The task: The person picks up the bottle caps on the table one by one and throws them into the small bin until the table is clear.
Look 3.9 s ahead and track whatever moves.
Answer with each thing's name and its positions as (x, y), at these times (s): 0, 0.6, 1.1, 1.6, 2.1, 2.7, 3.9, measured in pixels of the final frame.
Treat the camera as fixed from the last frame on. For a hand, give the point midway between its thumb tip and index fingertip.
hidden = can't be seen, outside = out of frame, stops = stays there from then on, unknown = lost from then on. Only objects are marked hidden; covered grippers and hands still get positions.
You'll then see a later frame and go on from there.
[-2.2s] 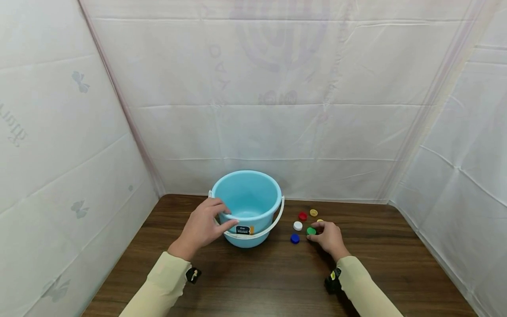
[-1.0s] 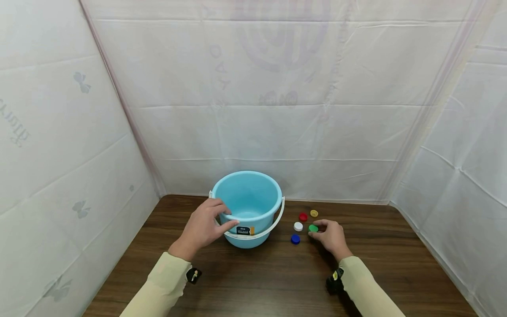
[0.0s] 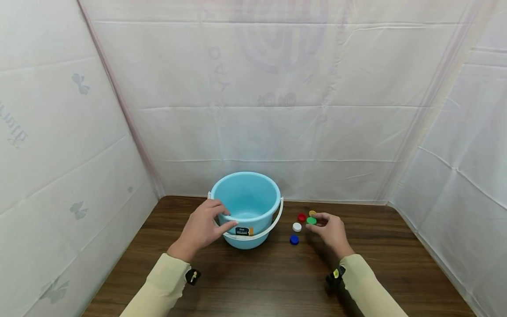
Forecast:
green bottle cap: (311, 221) (311, 217) (306, 214) (300, 209) (295, 203) (283, 196) (263, 189)
right hand: (304, 221) (302, 218) (297, 214) (291, 210) (286, 204) (274, 197) (254, 190)

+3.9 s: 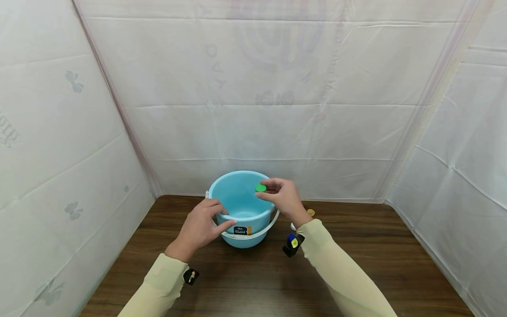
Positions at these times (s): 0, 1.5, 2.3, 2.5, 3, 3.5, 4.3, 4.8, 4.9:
right hand: (252, 189) (255, 187) (278, 191) (283, 192) (292, 199) (299, 207) (307, 216) (310, 219) (310, 219)

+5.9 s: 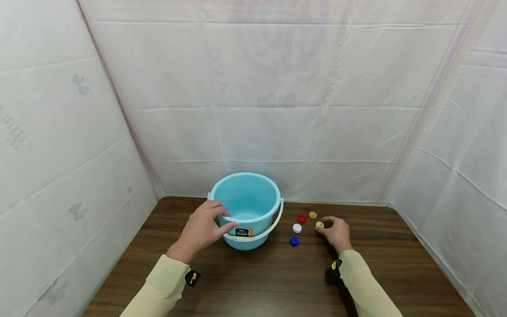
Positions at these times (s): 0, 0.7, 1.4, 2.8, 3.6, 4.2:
yellow bottle cap: (319, 225) (320, 226) hidden (324, 223) (315, 220) (312, 217)

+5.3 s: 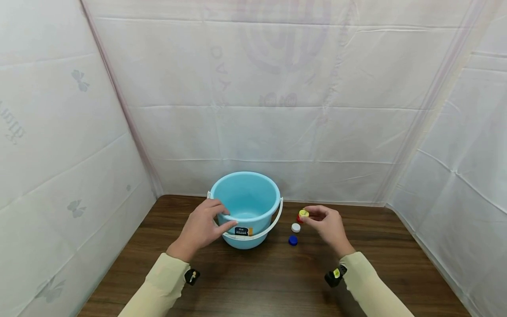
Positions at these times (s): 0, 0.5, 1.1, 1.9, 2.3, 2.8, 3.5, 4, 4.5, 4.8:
yellow bottle cap: (303, 214) (302, 213) (297, 212) (286, 208) (279, 202) (271, 193) (264, 190) (261, 190) (259, 211) hidden
right hand: (296, 215) (295, 214) (289, 213) (278, 210) (272, 203) (263, 194) (256, 191) stops

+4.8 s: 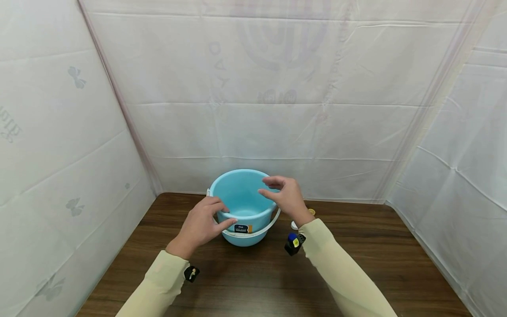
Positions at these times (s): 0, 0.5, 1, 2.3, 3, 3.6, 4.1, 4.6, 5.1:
right hand: (255, 186) (264, 187) (275, 192) (285, 214) (285, 228) (285, 238) stops

